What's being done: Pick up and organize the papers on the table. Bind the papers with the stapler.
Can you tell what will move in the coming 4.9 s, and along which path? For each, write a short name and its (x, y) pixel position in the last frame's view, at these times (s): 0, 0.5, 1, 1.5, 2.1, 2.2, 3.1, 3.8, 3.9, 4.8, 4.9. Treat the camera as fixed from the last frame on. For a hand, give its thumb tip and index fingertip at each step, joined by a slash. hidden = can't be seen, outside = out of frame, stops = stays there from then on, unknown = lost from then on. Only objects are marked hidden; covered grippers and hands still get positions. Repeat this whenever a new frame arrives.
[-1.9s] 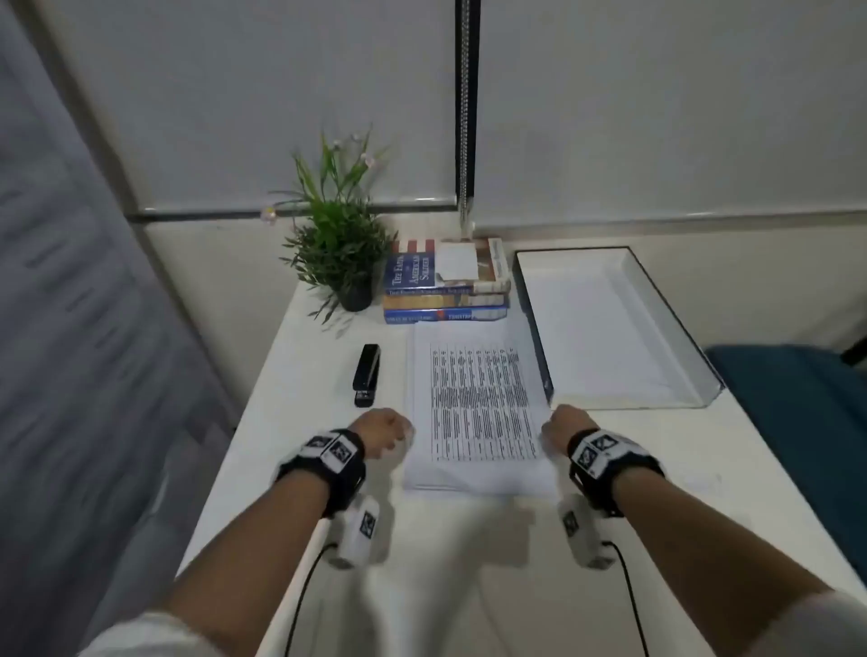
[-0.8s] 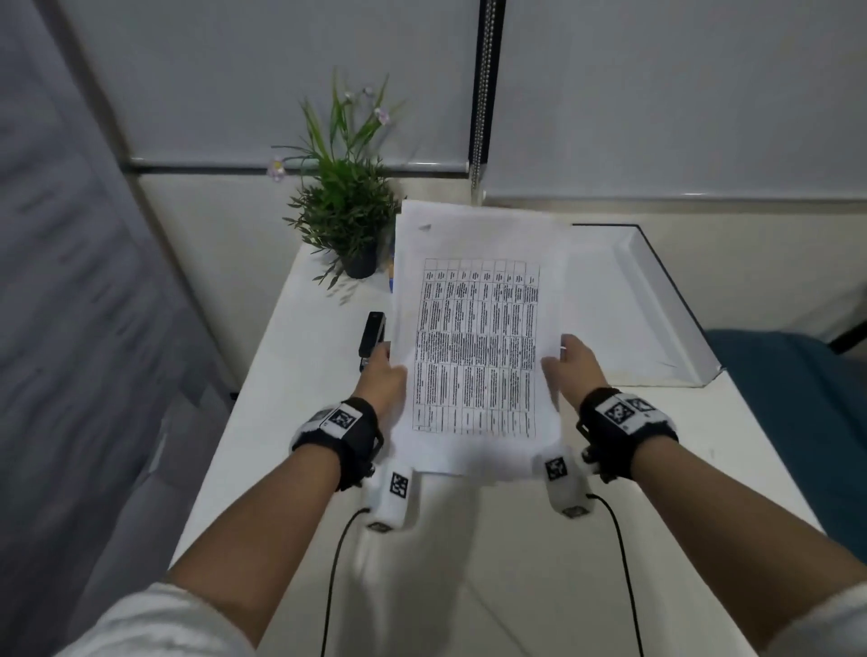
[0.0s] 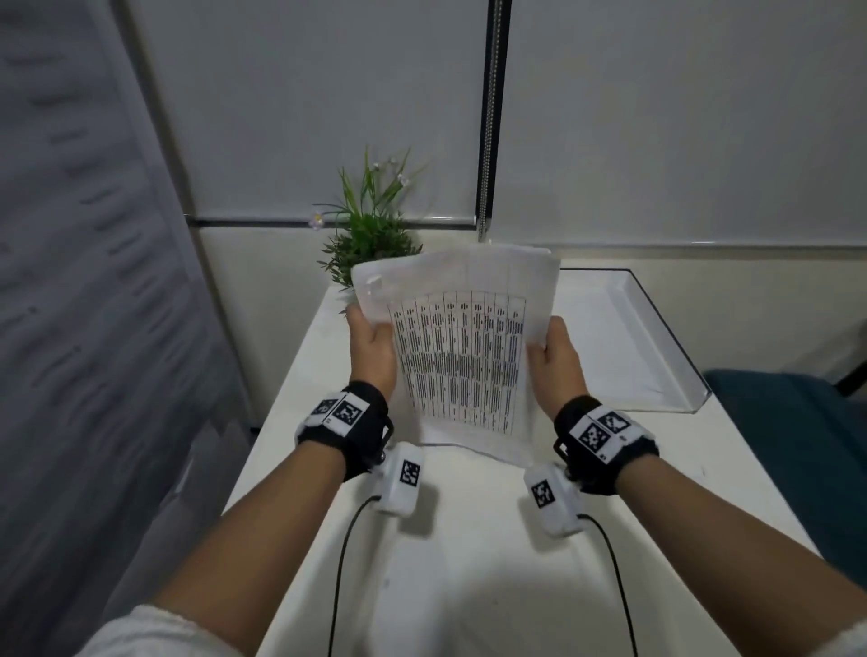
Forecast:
stack of printed papers: (458, 355) (471, 360) (483, 378) (463, 375) (459, 441) (461, 431) (439, 335) (419, 352) (397, 354) (333, 445) (334, 448)
black stapler: (390, 358) (390, 358) (390, 358) (390, 358) (390, 358) (390, 358) hidden hidden hidden (402, 361) (410, 357)
left hand: (382, 324)/(373, 298) (401, 308)/(409, 303) (391, 344)/(376, 319) (349, 373)/(339, 345) (355, 419)/(360, 401) (362, 396)/(361, 376) (350, 312)/(330, 295) (345, 347)/(350, 346) (316, 339)/(324, 342) (250, 441)/(257, 449) (259, 436)/(267, 444)
right hand: (536, 338)/(533, 327) (565, 295)/(591, 232) (599, 315)/(577, 304) (584, 382)/(578, 363) (581, 427)/(573, 416) (586, 393)/(592, 361) (517, 297)/(505, 285) (466, 349)/(460, 329) (453, 338)/(443, 335) (390, 363)/(403, 364) (402, 352)/(413, 358)

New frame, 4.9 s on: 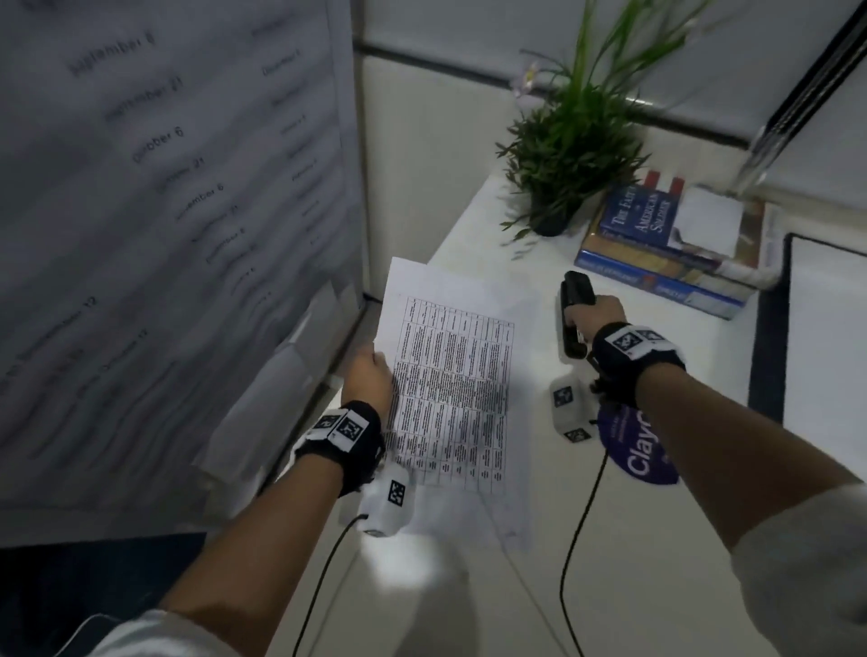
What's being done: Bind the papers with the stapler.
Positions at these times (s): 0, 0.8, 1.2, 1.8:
stack of printed papers: (452, 396) (710, 538) (706, 572) (562, 424)
black stapler: (576, 313) outside outside (734, 380)
left hand: (377, 350)/(383, 357) (609, 418)/(654, 345) (610, 428)/(652, 368) (499, 354)/(502, 318)
right hand: (570, 306)/(578, 314) outside (850, 193)/(829, 203) (741, 362)/(747, 339)

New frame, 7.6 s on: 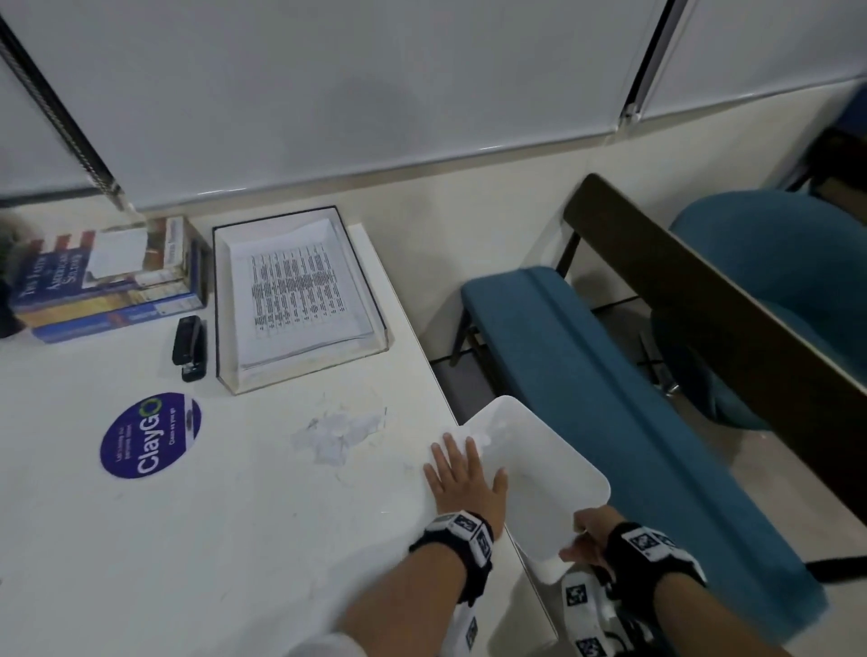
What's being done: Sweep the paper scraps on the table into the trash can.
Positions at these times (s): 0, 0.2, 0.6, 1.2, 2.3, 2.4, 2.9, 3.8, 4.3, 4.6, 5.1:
white trash can: (535, 481) (538, 480) (520, 467) (513, 459) (508, 459) (508, 457) (503, 444) (499, 441) (501, 439) (508, 439) (499, 437)
white paper scraps: (339, 433) (339, 433) (311, 441) hidden (418, 444) (418, 444) (452, 430) (429, 456) (444, 453) (447, 455) (451, 457)
left hand: (493, 445)/(469, 454) (533, 446)/(501, 442) (392, 409)/(369, 388) (364, 413)/(325, 404) (349, 398)/(317, 379) (373, 390)/(346, 369) (457, 432)/(432, 404) (398, 395)/(365, 373) (429, 408)/(400, 387) (499, 463)/(476, 425) (343, 430)/(316, 403)
right hand: (561, 513)/(570, 519) (559, 522)/(558, 532) (549, 514)/(550, 514) (550, 524)/(544, 525) (542, 521)/(536, 528) (544, 519)/(539, 523) (540, 496)/(538, 499) (527, 497)/(526, 495) (535, 497)/(529, 495) stops

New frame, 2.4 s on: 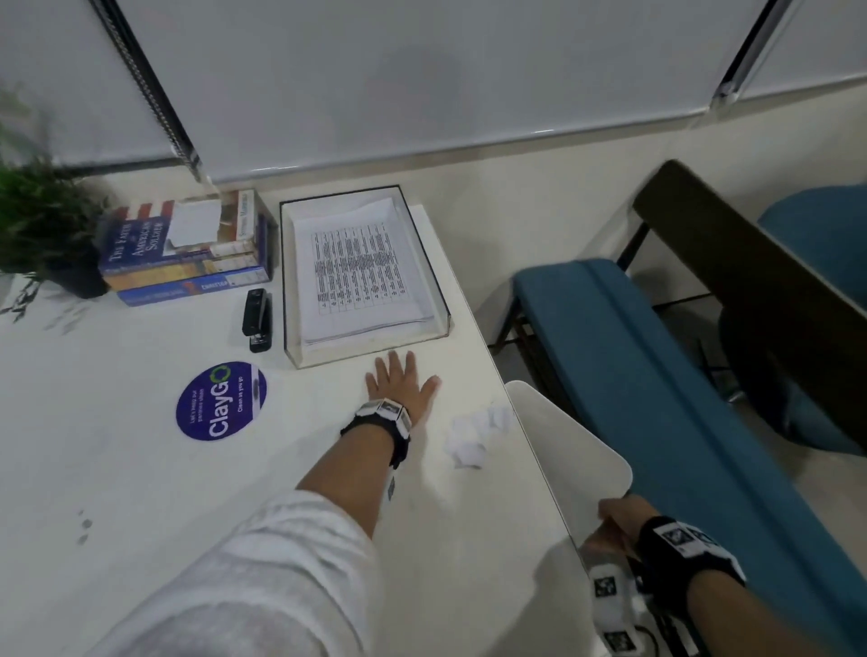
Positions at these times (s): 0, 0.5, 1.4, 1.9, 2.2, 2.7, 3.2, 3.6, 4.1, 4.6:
white trash can: (572, 458) (566, 444) (560, 440) (563, 438) (571, 438) (562, 436) (570, 446) (571, 448) (572, 454) (584, 464)
white paper scraps: (477, 433) (512, 423) (486, 448) (501, 446) (504, 448) (509, 451) hidden hidden hidden hidden
left hand: (434, 376)/(406, 352) (519, 427)/(493, 395) (459, 383)/(425, 357) (491, 400)/(460, 375) (563, 463)/(538, 421) (404, 414)/(377, 384) (569, 431)/(530, 404) (513, 443)/(489, 403) (470, 492)/(423, 476) (563, 436)/(531, 395)
right hand: (607, 525)/(604, 529) (604, 501)/(602, 505) (588, 500)/(588, 498) (597, 502)/(591, 499) (601, 503)/(594, 502) (595, 497)/(592, 502) (598, 501)/(592, 500) (611, 507)/(608, 507) stops

